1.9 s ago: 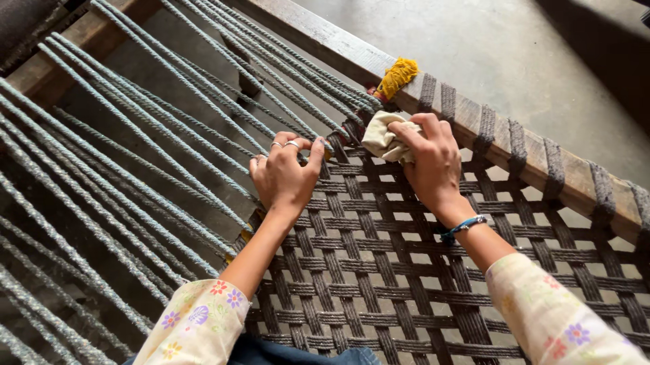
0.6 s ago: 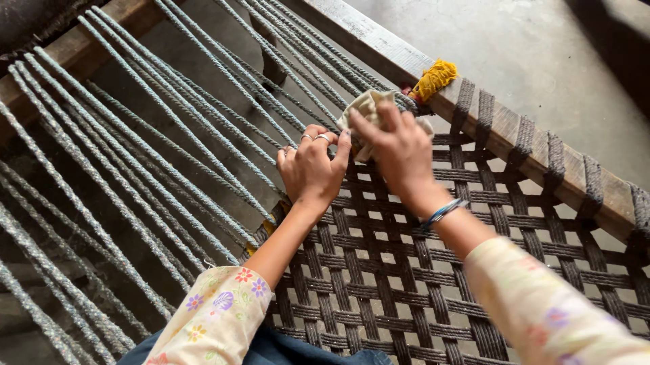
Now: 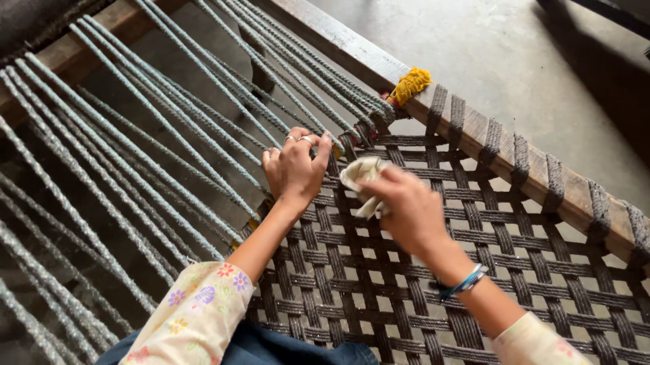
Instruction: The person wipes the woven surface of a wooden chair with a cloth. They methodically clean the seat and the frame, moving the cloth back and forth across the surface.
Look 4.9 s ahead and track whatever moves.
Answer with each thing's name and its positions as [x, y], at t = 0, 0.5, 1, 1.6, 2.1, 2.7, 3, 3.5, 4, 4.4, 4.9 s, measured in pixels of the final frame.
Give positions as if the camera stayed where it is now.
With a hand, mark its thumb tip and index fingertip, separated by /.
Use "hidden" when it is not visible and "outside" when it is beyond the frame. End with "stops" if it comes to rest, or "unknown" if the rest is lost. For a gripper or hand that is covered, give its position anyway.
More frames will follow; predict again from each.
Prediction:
cream wiping cloth: [365, 182] [355, 108] [378, 170] [405, 76] [396, 120] [439, 93] [436, 94] [445, 144] [452, 95] [446, 119] [512, 91]
left hand: [325, 136]/[320, 149] [322, 133]/[317, 148] [324, 136]/[320, 147] [326, 136]/[321, 151] [322, 136]/[314, 148] [321, 132]/[313, 146] [323, 131]/[312, 144] stops
right hand: [377, 199]/[360, 179] [361, 131]/[342, 97] [389, 208]/[368, 160] [409, 86]/[418, 60] [405, 141]/[393, 123] [447, 94]/[440, 83] [447, 102]/[445, 96] [469, 142]/[455, 138] [461, 108]/[465, 101] [433, 142]/[448, 144] [517, 96]/[506, 91]

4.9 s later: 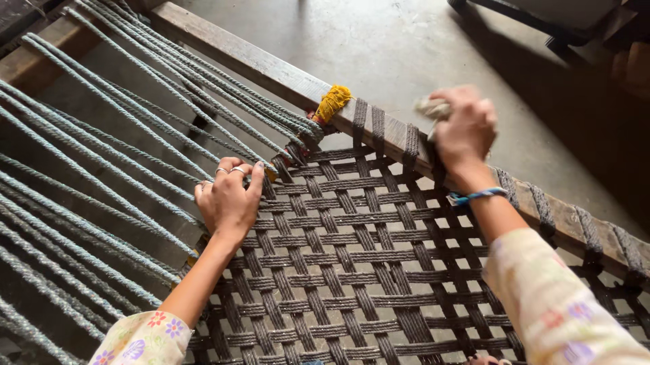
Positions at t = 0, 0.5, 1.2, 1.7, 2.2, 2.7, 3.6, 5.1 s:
cream wiping cloth: [435, 109] [433, 134] [441, 141] [426, 198] [476, 154] [404, 211] [344, 169] [253, 272]
right hand: [439, 114]/[430, 110] [421, 141]/[420, 135] [456, 134]/[457, 135] [427, 190]/[431, 187] [484, 153]/[492, 156] [387, 225]/[390, 218] [342, 196]/[345, 177] [292, 305]/[273, 272]

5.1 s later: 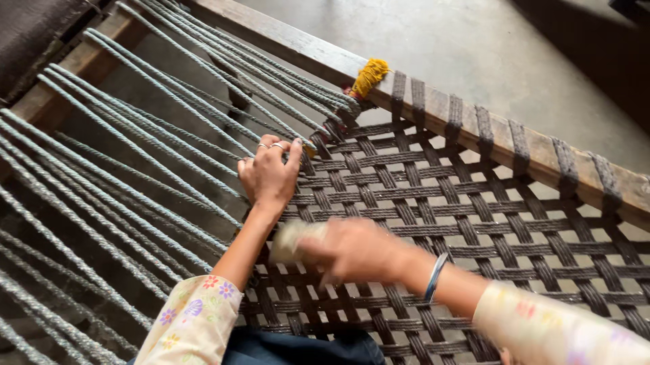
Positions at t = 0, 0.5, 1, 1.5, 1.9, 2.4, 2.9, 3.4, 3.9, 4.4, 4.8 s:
cream wiping cloth: [295, 242] [403, 158] [331, 200] [301, 219] [377, 105] [387, 78] [444, 121] [451, 93] [330, 24] [299, 47] [294, 11]
left hand: [297, 142]/[291, 152] [296, 142]/[291, 154] [297, 142]/[289, 150] [294, 140]/[290, 154] [295, 141]/[290, 154] [301, 142]/[287, 150] [322, 118]/[291, 91] [340, 71]/[307, 57] [266, 81]/[257, 106] [268, 92]/[270, 115] [296, 104]/[264, 96]
right hand: [332, 275]/[314, 243] [409, 190]/[391, 164] [365, 234]/[352, 221] [312, 241]/[295, 226] [385, 131]/[374, 98] [382, 109]/[380, 108] [441, 152]/[433, 127] [465, 120]/[443, 98] [335, 55]/[323, 36] [304, 68]/[294, 55] [309, 44]/[285, 28]

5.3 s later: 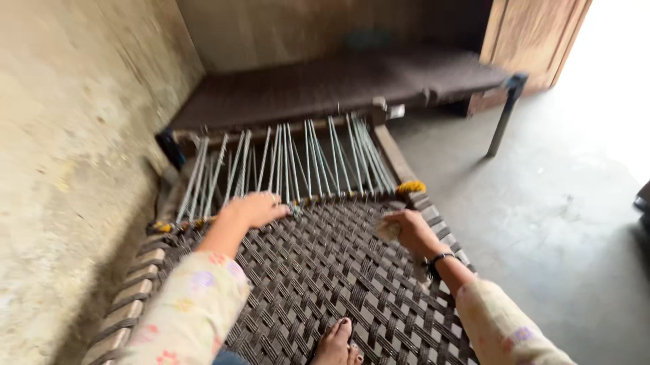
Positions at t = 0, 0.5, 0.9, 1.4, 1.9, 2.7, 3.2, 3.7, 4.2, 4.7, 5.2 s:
cream wiping cloth: [389, 229] [361, 185] [366, 199] [314, 222] [349, 202] [302, 221] [302, 223] [288, 305] [261, 206] [268, 277] [378, 225]
left hand: [288, 212]/[279, 203] [284, 205]/[281, 191] [182, 223]/[180, 199] [215, 261]/[219, 242] [240, 275]/[233, 256] [240, 292]/[231, 270] [240, 286]/[234, 265] [237, 293]/[231, 272] stops
right hand: [389, 222]/[378, 219] [379, 186]/[352, 173] [378, 202]/[356, 183] [324, 221]/[306, 211] [358, 214]/[353, 201] [311, 212]/[310, 214] [317, 231]/[305, 223] [303, 302]/[290, 299] [275, 211]/[266, 200] [282, 281]/[276, 276] [390, 230]/[385, 227]

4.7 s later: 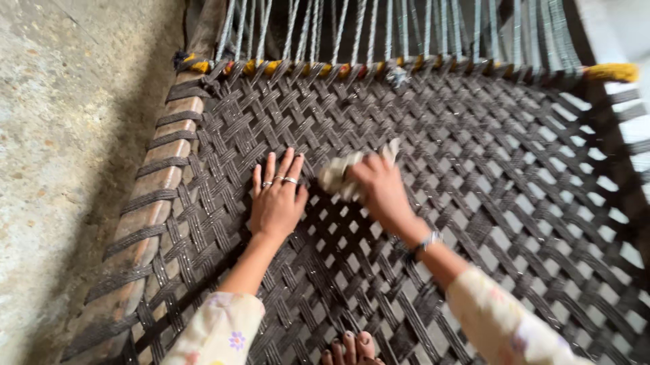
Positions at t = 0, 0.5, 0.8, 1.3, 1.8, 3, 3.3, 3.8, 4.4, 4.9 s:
cream wiping cloth: [343, 174] [503, 131] [430, 90] [468, 150] [412, 168] [332, 135] [515, 215] [372, 153] [398, 143] [432, 163]
left hand: [305, 185]/[298, 158] [306, 185]/[299, 157] [308, 181]/[296, 150] [332, 194]/[314, 160] [363, 199]/[355, 169] [343, 159]/[337, 141] [509, 240]/[523, 237] [358, 177]/[363, 170] [393, 156]/[395, 149] [421, 183]/[424, 174]
right hand: [361, 183]/[355, 176] [521, 141]/[513, 136] [416, 107]/[427, 100] [479, 182]/[458, 179] [403, 192]/[400, 178] [564, 229]/[570, 169] [565, 231]/[567, 176] [599, 230]/[609, 179] [621, 212]/outside [607, 216]/outside

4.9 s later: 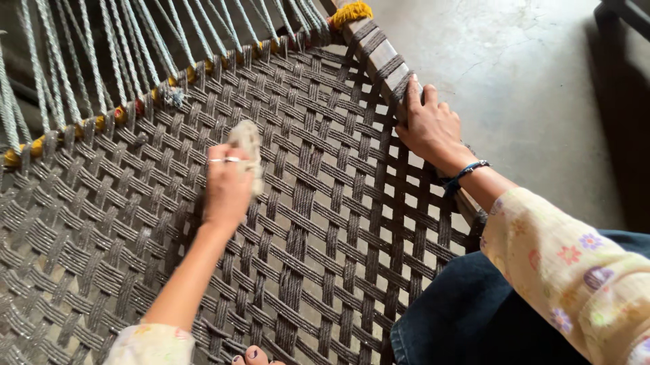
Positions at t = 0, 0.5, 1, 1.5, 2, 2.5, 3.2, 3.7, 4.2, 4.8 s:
cream wiping cloth: [246, 147] [188, 171] [368, 142] [180, 157] [234, 113] [392, 165] [114, 142] [349, 92] [272, 138] [267, 59]
left hand: [245, 169]/[245, 160] [197, 181]/[170, 174] [348, 171]/[367, 157] [169, 180]/[176, 169] [230, 124]/[236, 116] [370, 192]/[388, 180] [129, 155]/[105, 133] [339, 120]/[355, 106] [259, 155]/[267, 151] [271, 71]/[264, 56]
right hand: [399, 129]/[416, 74] [395, 130]/[413, 76] [401, 129]/[418, 73] [404, 128]/[419, 75] [402, 125]/[418, 72] [409, 115]/[420, 77] [408, 124]/[419, 77] [410, 117]/[420, 74] [411, 121]/[419, 79] [402, 114]/[410, 68]

